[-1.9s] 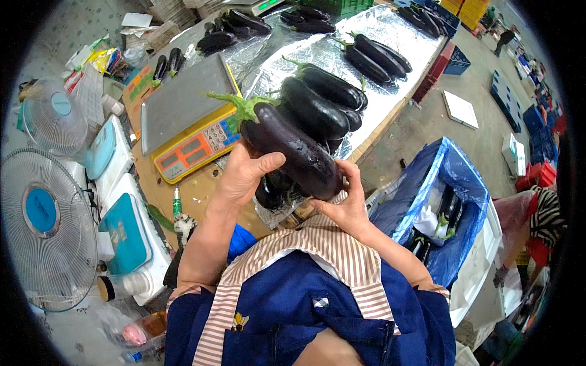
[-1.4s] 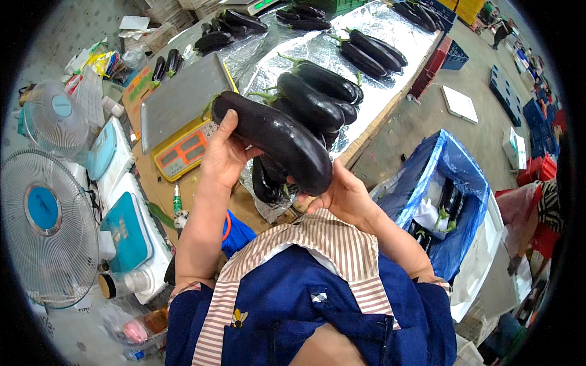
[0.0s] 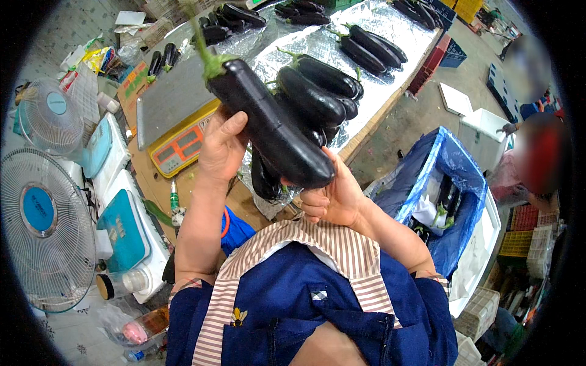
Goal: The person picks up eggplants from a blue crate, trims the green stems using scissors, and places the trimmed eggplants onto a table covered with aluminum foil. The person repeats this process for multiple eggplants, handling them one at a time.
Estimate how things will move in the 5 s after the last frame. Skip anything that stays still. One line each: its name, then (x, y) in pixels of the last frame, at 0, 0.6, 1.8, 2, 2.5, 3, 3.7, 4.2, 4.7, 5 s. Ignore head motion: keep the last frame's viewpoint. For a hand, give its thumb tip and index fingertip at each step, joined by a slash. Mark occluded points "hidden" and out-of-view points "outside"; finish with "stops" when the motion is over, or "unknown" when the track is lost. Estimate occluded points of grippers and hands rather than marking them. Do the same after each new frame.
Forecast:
large purple eggplant: (272, 124) (272, 134) (286, 141) (295, 142) (335, 141) (331, 141) (321, 146) (307, 157) (301, 167) (300, 167)
orange and yellow scissors: (225, 222) (225, 222) (225, 222) (225, 222) (216, 210) (212, 209) (195, 202) (230, 190) (228, 184) (231, 182)
left hand: (237, 113)/(245, 90) (250, 104)/(256, 100) (264, 119)/(271, 117) (290, 147)/(282, 124) (213, 225)/(209, 209) (206, 220)/(207, 206) (204, 223)/(217, 186) (242, 201)/(238, 167) (232, 193)/(238, 151) (236, 196)/(245, 156)
right hand: (326, 146)/(286, 184) (336, 146)/(295, 163) (302, 179)/(306, 135) (290, 179)/(301, 122) (357, 132)/(323, 133) (334, 139)/(316, 117) (330, 163)/(316, 133) (313, 186)/(302, 143) (309, 192)/(297, 147) (308, 192)/(297, 147)

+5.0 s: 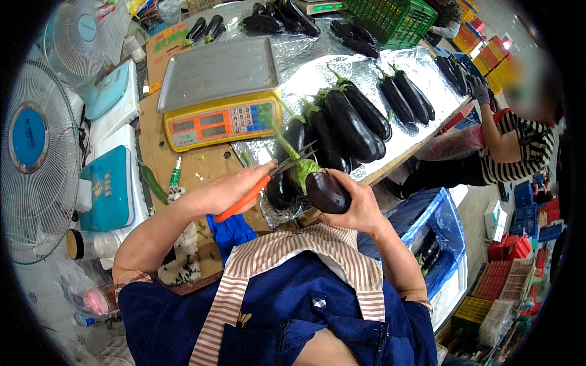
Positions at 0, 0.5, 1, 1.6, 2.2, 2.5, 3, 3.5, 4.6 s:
large purple eggplant: (325, 190) (327, 192) (328, 189) (336, 205) (360, 179) (362, 170) (349, 133) (265, 50) (222, 65)
orange and yellow scissors: (259, 185) (260, 188) (263, 191) (269, 193) (235, 179) (236, 189) (231, 189) stops
left hand: (253, 199)/(273, 161) (254, 200)/(272, 175) (266, 198)/(272, 183) (272, 201)/(285, 185) (237, 184)/(231, 173) (237, 191)/(231, 177) (338, 197)/(326, 139) (272, 86)/(256, 65) (184, 124)/(172, 114)
right hand: (325, 215)/(328, 171) (330, 215)/(331, 171) (334, 210)/(337, 170) (339, 233)/(326, 190) (373, 185)/(348, 167) (387, 144)/(346, 138) (379, 126)/(343, 117) (408, 181)/(400, 175) (417, 200)/(410, 195)

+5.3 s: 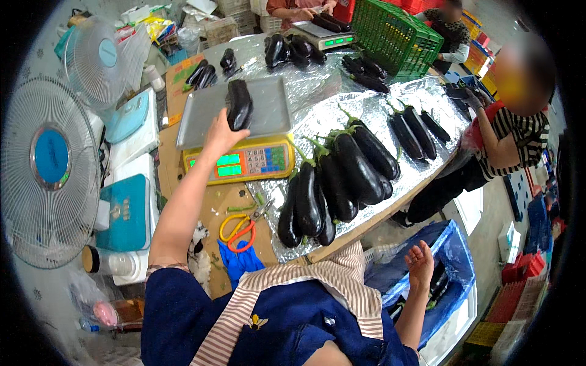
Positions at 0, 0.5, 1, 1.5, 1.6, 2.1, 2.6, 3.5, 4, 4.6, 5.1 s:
large purple eggplant: (239, 104) (248, 86) (297, 57) (297, 81) (283, 75) stops
large purple eggplant: hidden hidden hidden (440, 273) (440, 273) (440, 273) (438, 275) (392, 239) (382, 232) (369, 224) (378, 231)
left hand: (245, 131)/(225, 110) (250, 104)/(242, 96) (303, 69)/(291, 65) (302, 78)/(301, 70) (291, 68)/(293, 59) (253, 145)/(261, 129) (264, 165)/(270, 151) (364, 211)/(366, 190) (380, 218)/(373, 190) (350, 233)/(355, 185) (344, 252)/(357, 201)
right hand: (427, 245)/(422, 241) (421, 251)/(416, 249) (425, 254)/(422, 254) (424, 274)/(420, 275) (437, 270)/(433, 269) (437, 290)/(441, 294) (422, 281)/(434, 287) (389, 274)/(371, 254) (384, 271)/(361, 248) (377, 260)/(383, 229) (397, 250)/(415, 239)

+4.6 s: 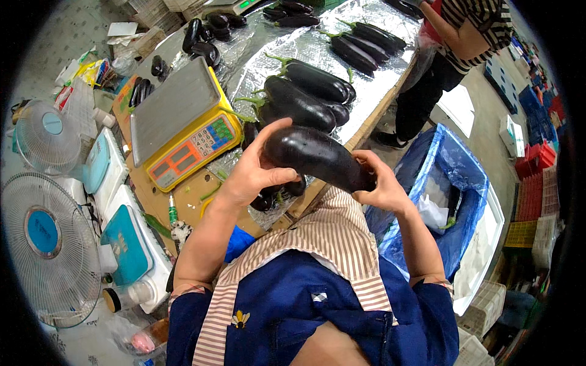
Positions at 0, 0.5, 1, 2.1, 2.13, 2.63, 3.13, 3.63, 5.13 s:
large purple eggplant: (319, 157) (323, 161) (339, 175) (341, 175) (341, 175) (299, 177) (247, 173) (236, 182) (229, 172)
left hand: (295, 175)/(290, 123) (296, 199)/(291, 138) (327, 205)/(334, 155) (306, 215)/(307, 174) (305, 215)/(306, 175) (278, 226)/(267, 182) (251, 229)/(227, 182) (198, 215)/(242, 196) (197, 195)/(242, 181)
right hand: (357, 194)/(351, 158) (374, 175)/(387, 156) (378, 157)/(340, 162) (351, 189)/(338, 157) (350, 188)/(337, 157) (345, 143)/(301, 144) (275, 142)/(251, 156) (258, 155)/(238, 157) (251, 137)/(232, 144)

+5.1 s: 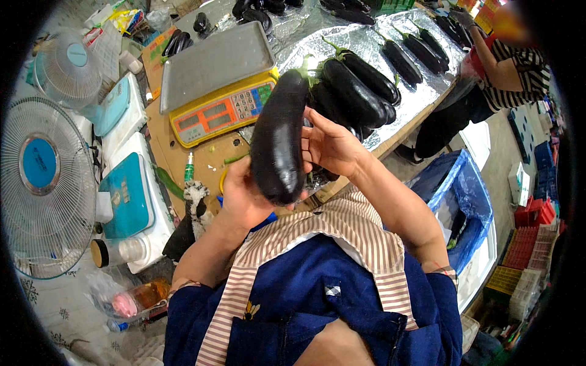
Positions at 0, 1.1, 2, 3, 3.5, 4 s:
orange and yellow scissors: (226, 180) (244, 179) (258, 189) (270, 193) (266, 201) (267, 209)
large purple eggplant: (279, 137) (319, 147) (344, 172) (339, 177) (337, 179) (343, 186)
left hand: (242, 151)/(292, 149) (237, 188)/(233, 169) (259, 194)/(258, 166) (275, 197)/(279, 178) (273, 200)/(276, 194) (272, 208)/(277, 196)
right hand: (314, 108)/(288, 110) (332, 109)/(306, 123) (329, 165)/(331, 145) (322, 183)/(328, 150) (317, 181)/(323, 151) (319, 188)/(318, 162)

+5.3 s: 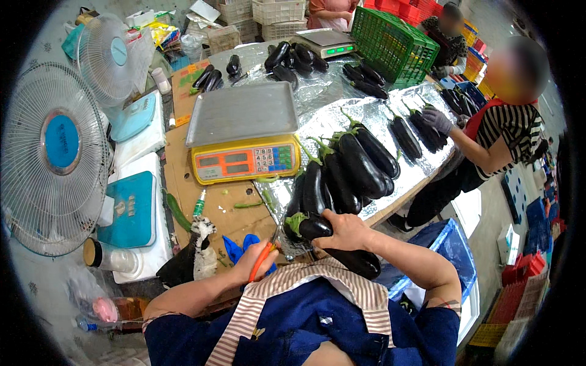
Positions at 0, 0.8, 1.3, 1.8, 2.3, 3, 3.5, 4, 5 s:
orange and yellow scissors: (266, 254) (238, 238) stops
large purple eggplant: (339, 242) (349, 175) (317, 88) (313, 82) (314, 90) stops
large purple eggplant: hidden hidden (443, 287) (443, 287) (443, 287) (443, 287) (437, 276) (449, 272) (363, 172)
left hand: (275, 254)/(276, 245) (333, 205)/(335, 192) (323, 88)/(324, 101) (316, 70)/(313, 75) (295, 120)/(297, 119) (306, 177)/(308, 177) (305, 186)/(307, 187) (315, 197)/(317, 197) (348, 154)/(349, 150)
right hand: (317, 243)/(327, 216) (363, 144)/(349, 147) (422, 196)/(419, 192) (457, 264)/(456, 263) (452, 295)/(451, 296) (430, 294)/(426, 299) (426, 272)/(434, 285) (444, 284)/(436, 281) (411, 201)/(380, 196)

